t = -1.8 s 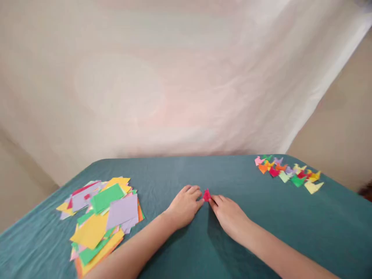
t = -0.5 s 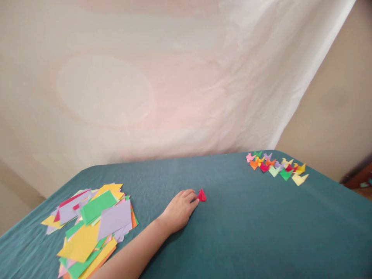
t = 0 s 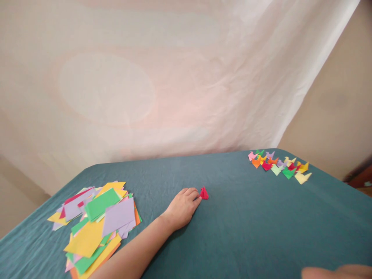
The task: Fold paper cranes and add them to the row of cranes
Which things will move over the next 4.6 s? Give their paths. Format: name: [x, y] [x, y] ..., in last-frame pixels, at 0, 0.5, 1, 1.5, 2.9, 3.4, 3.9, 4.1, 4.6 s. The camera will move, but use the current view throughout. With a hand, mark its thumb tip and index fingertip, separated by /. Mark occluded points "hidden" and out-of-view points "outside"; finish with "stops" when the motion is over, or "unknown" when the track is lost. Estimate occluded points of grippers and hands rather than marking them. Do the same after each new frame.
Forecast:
left hand: [199, 203]/[204, 201] [198, 204]/[203, 201] [200, 205]/[205, 199] [199, 204]/[205, 199] [198, 203]/[206, 197] [196, 203]/[206, 194] [197, 204]/[209, 196] [198, 199]/[203, 196] [201, 200]/[202, 192]

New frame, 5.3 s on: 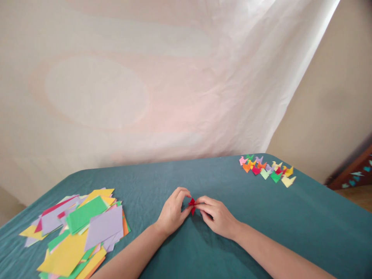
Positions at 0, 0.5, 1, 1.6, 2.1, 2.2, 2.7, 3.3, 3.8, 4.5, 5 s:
left hand: [190, 205]/[193, 199] [192, 207]/[196, 207] [194, 210]/[196, 211] [196, 209]/[197, 210] [195, 209]/[197, 212] [196, 209]/[197, 211] [198, 208]/[198, 216] [198, 206]/[197, 214] [197, 205]/[197, 211] stops
right hand: [203, 211]/[192, 209] [204, 211]/[192, 210] [203, 210]/[199, 207] [201, 209]/[198, 212] [200, 210]/[197, 211] [200, 209]/[197, 210] [200, 206]/[197, 209] [200, 204]/[198, 207] stops

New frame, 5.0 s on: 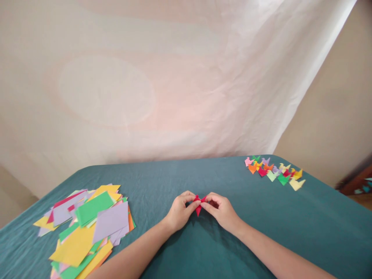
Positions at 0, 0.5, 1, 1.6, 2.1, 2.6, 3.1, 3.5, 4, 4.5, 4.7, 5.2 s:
left hand: [200, 201]/[200, 210] [199, 202]/[198, 205] [198, 199]/[199, 203] stops

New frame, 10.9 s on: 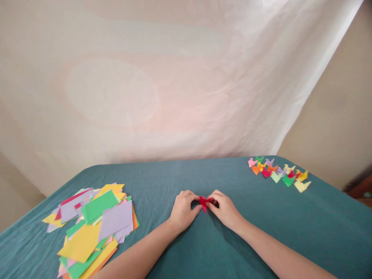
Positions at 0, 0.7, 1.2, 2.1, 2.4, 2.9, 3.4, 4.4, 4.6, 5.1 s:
right hand: [208, 203]/[206, 204] [212, 203]/[208, 193] [208, 202]/[208, 204] [206, 203]/[206, 205] [207, 202]/[207, 207] [207, 201]/[209, 207] [206, 205]/[211, 211] [205, 206]/[209, 216] [205, 208]/[208, 217] [208, 202]/[211, 210]

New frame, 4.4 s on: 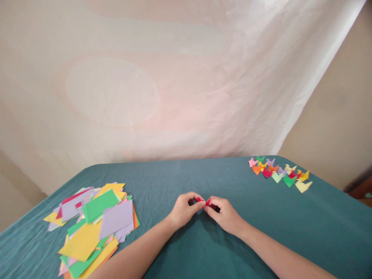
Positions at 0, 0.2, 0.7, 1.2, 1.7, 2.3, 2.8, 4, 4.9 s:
right hand: [205, 206]/[209, 216] [205, 208]/[208, 217] [208, 202]/[211, 210] [208, 201]/[209, 207] [210, 199]/[206, 199] [207, 204]/[206, 204] [206, 205]/[205, 204] [212, 204]/[207, 198] [209, 200]/[206, 201]

